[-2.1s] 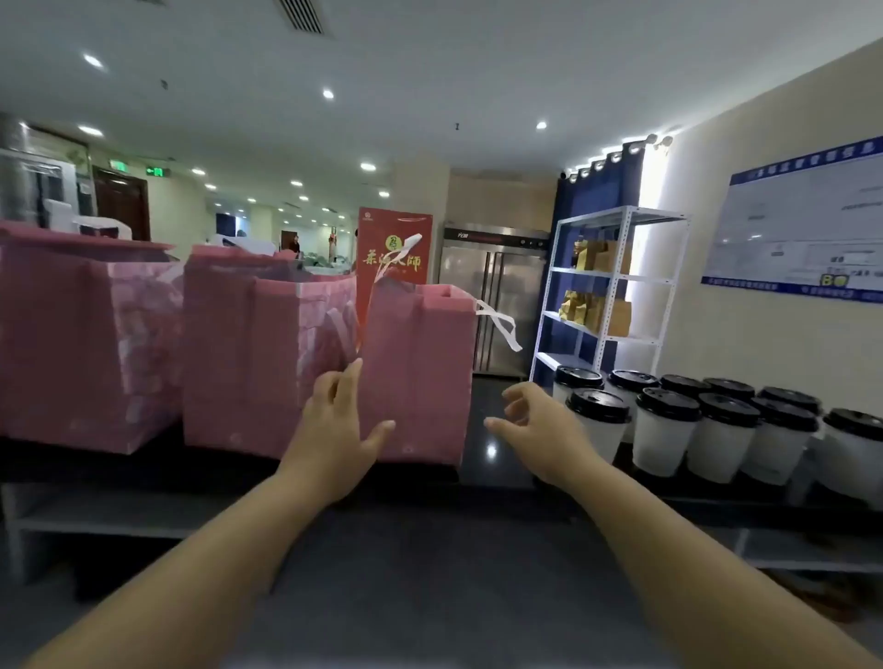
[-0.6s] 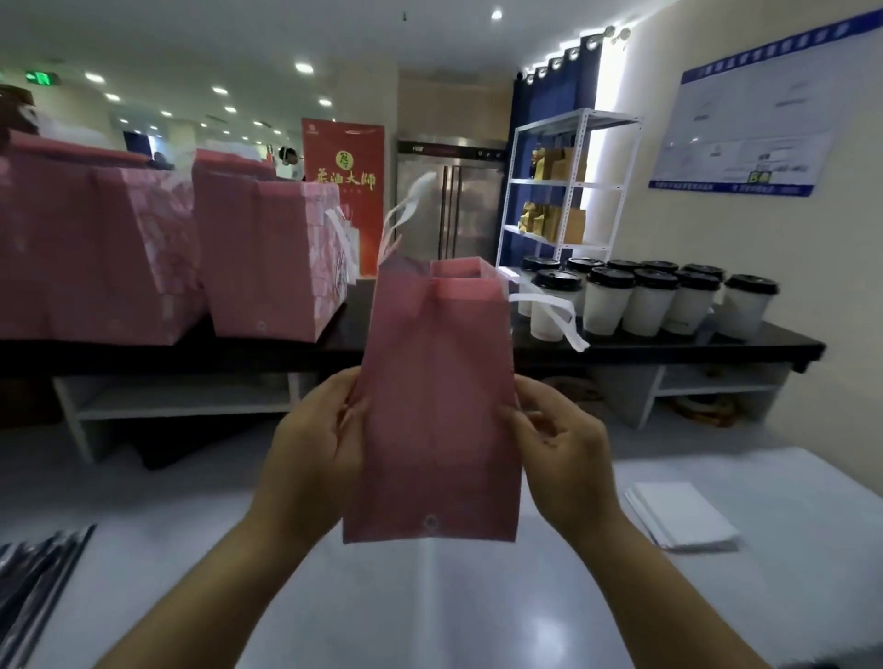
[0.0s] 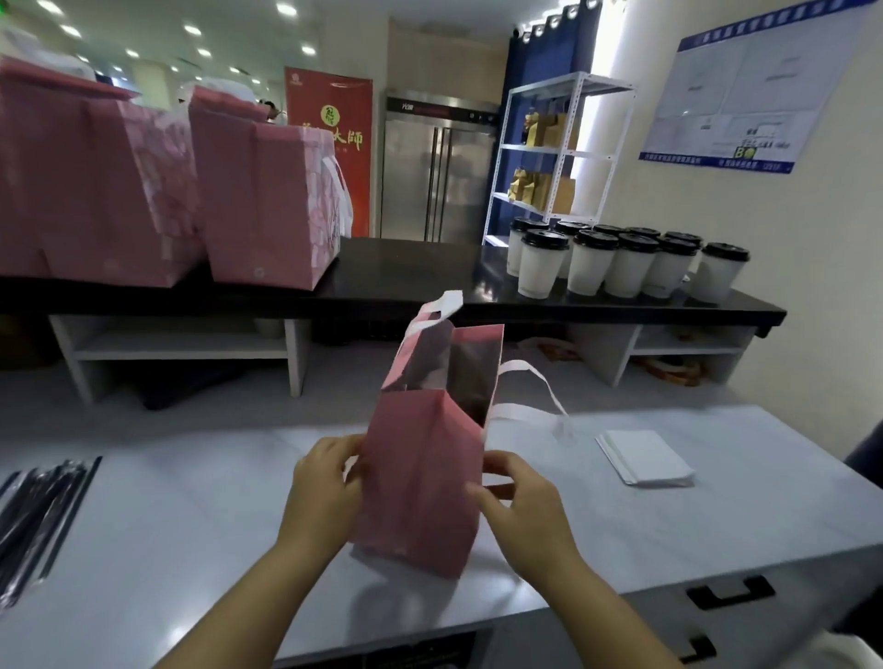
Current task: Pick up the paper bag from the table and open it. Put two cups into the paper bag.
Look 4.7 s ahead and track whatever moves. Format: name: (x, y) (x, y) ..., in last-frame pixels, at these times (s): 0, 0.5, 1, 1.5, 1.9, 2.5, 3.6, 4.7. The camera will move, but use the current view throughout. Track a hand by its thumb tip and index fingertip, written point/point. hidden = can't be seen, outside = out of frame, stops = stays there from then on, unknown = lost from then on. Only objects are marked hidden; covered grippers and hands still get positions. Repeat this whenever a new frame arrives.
pink paper bag with white handles: (428, 462) (441, 444) (429, 424) (455, 398) (445, 399) stops
white paper cup with black lid: (541, 263) (541, 263) (541, 263) (541, 263) (540, 264) (532, 270) (476, 326) (401, 411)
left hand: (359, 462)/(379, 437) (461, 433)/(441, 392) (421, 397)/(424, 377) (432, 328)/(439, 323) (483, 222)/(470, 229) (482, 220)/(466, 227) (434, 376)/(408, 290) (437, 395)/(399, 288)
right hand: (466, 486)/(468, 460) (525, 361)/(516, 342) (512, 356)/(510, 355) (522, 321)/(515, 322) (540, 233)/(546, 221) (525, 237)/(530, 220) (487, 316)/(458, 274) (416, 422)/(370, 381)

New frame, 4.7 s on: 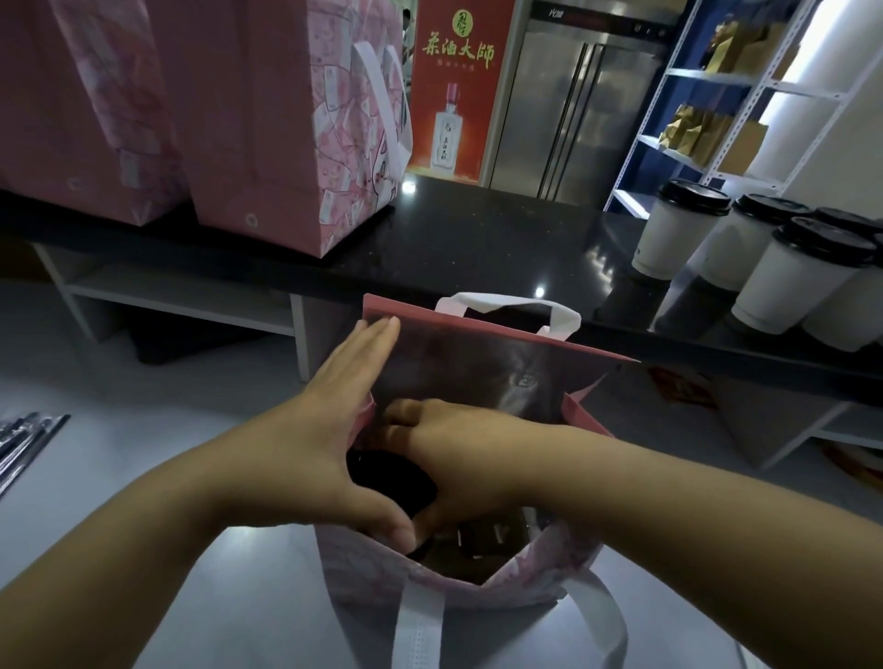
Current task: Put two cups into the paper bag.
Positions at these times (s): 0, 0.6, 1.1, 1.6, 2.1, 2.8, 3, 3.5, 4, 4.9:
white paper cup with black lid: (393, 486) (406, 497) (445, 465) (445, 465) (445, 465) (445, 465) hidden hidden hidden hidden
white paper cup with black lid: (677, 230) (677, 230) (677, 230) (688, 225) (660, 240) (690, 171) (658, 238) (537, 412) (509, 478) (500, 508)
left hand: (412, 559)/(401, 308) (435, 481)/(383, 284) (489, 287)/(470, 247) (634, 194)/(607, 192) (610, 192)/(592, 184) (579, 220)/(552, 216) (507, 326)/(484, 324) (449, 524)/(466, 318) (458, 557)/(465, 310) (455, 557)/(461, 312)
right hand: (403, 525)/(355, 430) (420, 526)/(380, 451) (573, 352)/(556, 327) (711, 184)/(725, 173) (656, 193)/(669, 186) (830, 120)/(803, 70) (815, 191)/(767, 135) (544, 422)/(504, 316) (503, 503)/(453, 389) (505, 517)/(464, 445)

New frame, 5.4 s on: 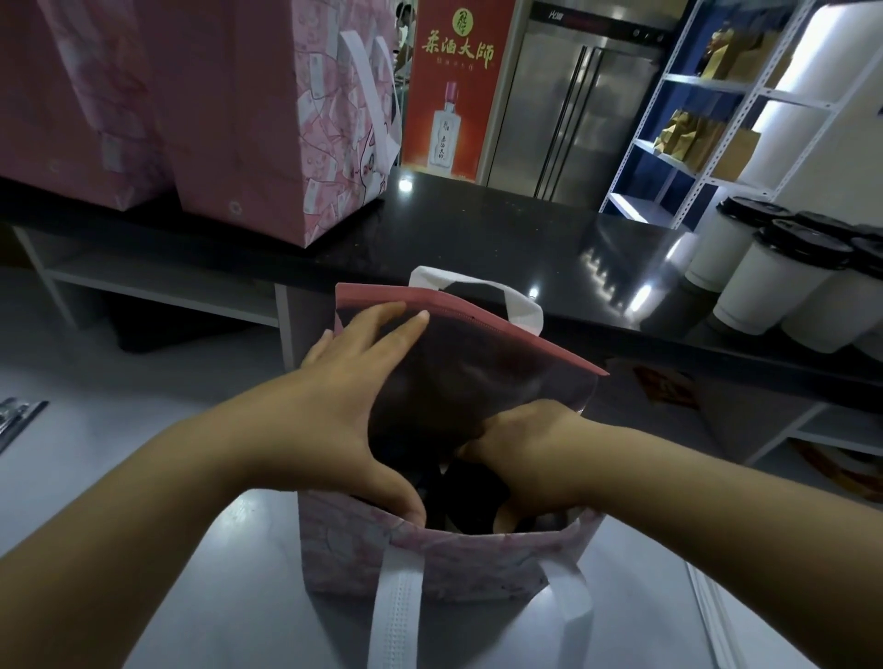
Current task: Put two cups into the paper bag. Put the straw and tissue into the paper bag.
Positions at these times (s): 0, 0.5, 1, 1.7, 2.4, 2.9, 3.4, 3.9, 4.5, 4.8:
white paper cup with black lid: (473, 497) (493, 475) hidden hidden hidden hidden hidden hidden hidden hidden
pair of wrapped black straws: hidden hidden hidden outside (15, 475) (27, 410) (152, 433) outside (769, 548) (741, 527)
left hand: (430, 538)/(440, 296) (423, 412)/(405, 313) (109, 437)/(116, 411) outside outside outside outside/(28, 595) outside (704, 588)/(736, 598) (686, 568)/(711, 574)
right hand: (485, 514)/(455, 459) (482, 435)/(472, 408) (68, 468)/(98, 415) (15, 530)/(57, 513) (36, 522)/(74, 508) (42, 498)/(66, 493) outside outside outside (840, 660)/(862, 653)

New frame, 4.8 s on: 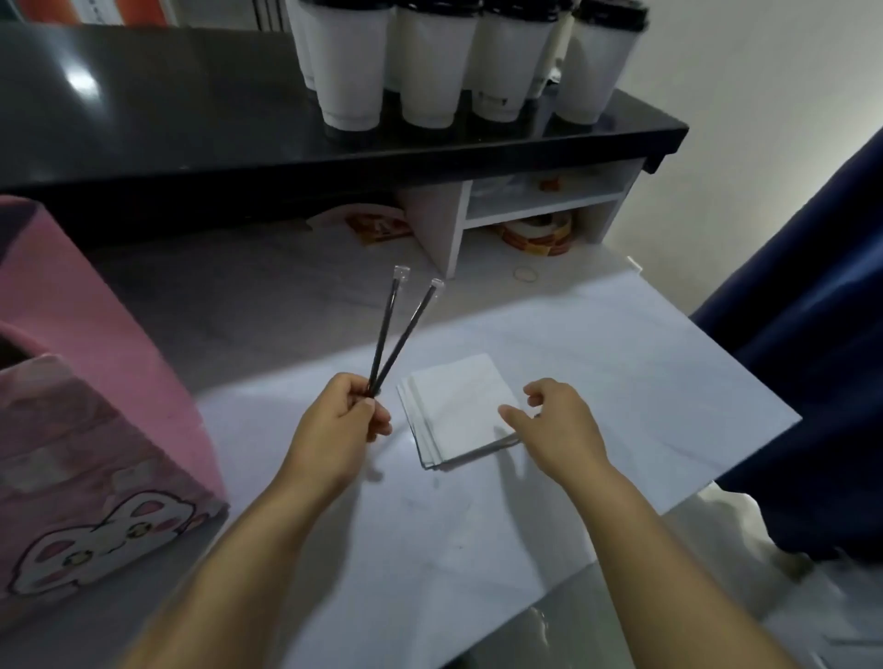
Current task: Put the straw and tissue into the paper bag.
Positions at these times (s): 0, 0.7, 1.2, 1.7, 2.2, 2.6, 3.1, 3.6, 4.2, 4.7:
pair of wrapped black straws: (396, 338) (399, 338) (379, 326) (398, 324) (416, 321) (420, 283) (386, 214) outside outside outside
white paper tissues: (462, 404) (477, 392) (459, 422) (453, 431) (466, 417) (474, 388) (460, 347) (339, 191) outside outside
left hand: (359, 402)/(380, 395) (415, 388)/(402, 401) (413, 397)/(398, 402) (420, 396)/(404, 400) (433, 389)/(418, 393) (452, 351)/(432, 365) (432, 314)/(412, 325) (94, 49)/(82, 158) outside outside
right hand: (505, 401)/(527, 384) (516, 373)/(528, 374) (488, 380)/(495, 382) (496, 394)/(503, 381) (513, 367)/(518, 369) (515, 360)/(516, 359) (497, 312)/(501, 314) (394, 132)/(399, 118) outside outside

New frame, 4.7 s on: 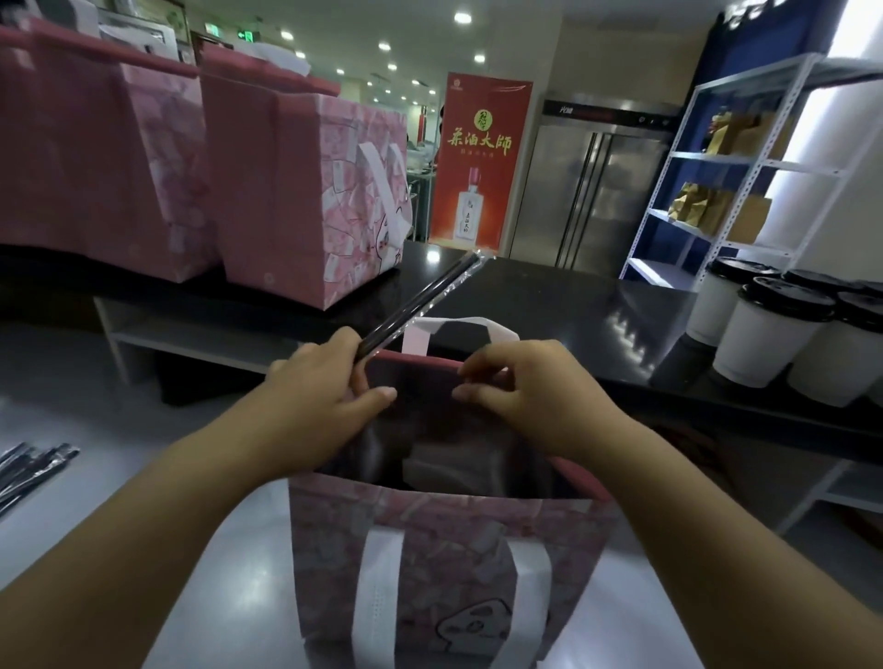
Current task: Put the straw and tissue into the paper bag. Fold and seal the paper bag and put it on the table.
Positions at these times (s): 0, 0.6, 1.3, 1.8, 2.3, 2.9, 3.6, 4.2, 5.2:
pair of wrapped black straws: (418, 306) (509, 322) hidden hidden hidden hidden hidden hidden hidden
left hand: (402, 384)/(366, 382) (460, 380)/(446, 370) (400, 417)/(411, 356) (345, 408)/(333, 376) (364, 539)/(380, 441) (379, 468)/(383, 453) (375, 453)/(394, 426) (376, 439)/(397, 413) (397, 439)/(382, 434)
right hand: (453, 391)/(455, 372) (529, 303)/(511, 286) (465, 437)/(435, 418) (527, 434)/(536, 409) (528, 513)/(525, 471) (541, 469)/(534, 440) (542, 478)/(548, 471) (538, 462)/(542, 429) (526, 451)/(526, 444)

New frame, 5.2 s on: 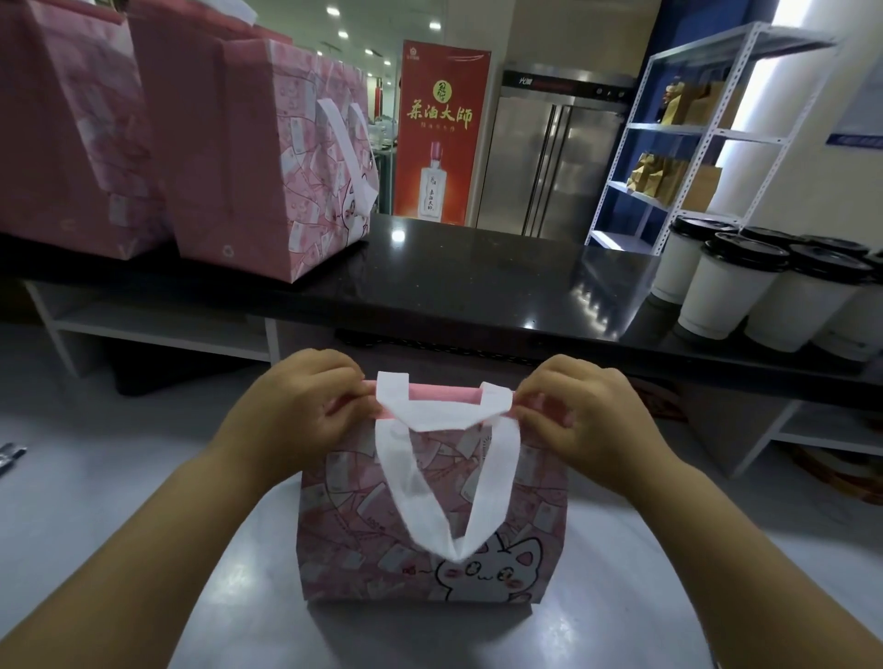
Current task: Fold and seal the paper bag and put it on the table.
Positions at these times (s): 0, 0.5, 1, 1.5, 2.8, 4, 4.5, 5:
pink paper bag with white handles: (432, 494) (434, 494) (435, 496) (436, 500) (433, 412) (486, 222) (451, 204) (444, 174)
left hand: (380, 405)/(363, 403) (413, 408)/(382, 382) (372, 400)/(381, 387) (357, 403)/(367, 396) (334, 282)/(331, 251) (454, 253)/(453, 184) (402, 224)/(410, 169) (346, 228)/(339, 223)
right hand: (511, 408)/(510, 403) (461, 411)/(485, 386) (509, 411)/(514, 406) (538, 418)/(520, 410) (576, 312)/(584, 302) (519, 261)/(518, 193) (474, 239)/(491, 203) (411, 175)/(415, 171)

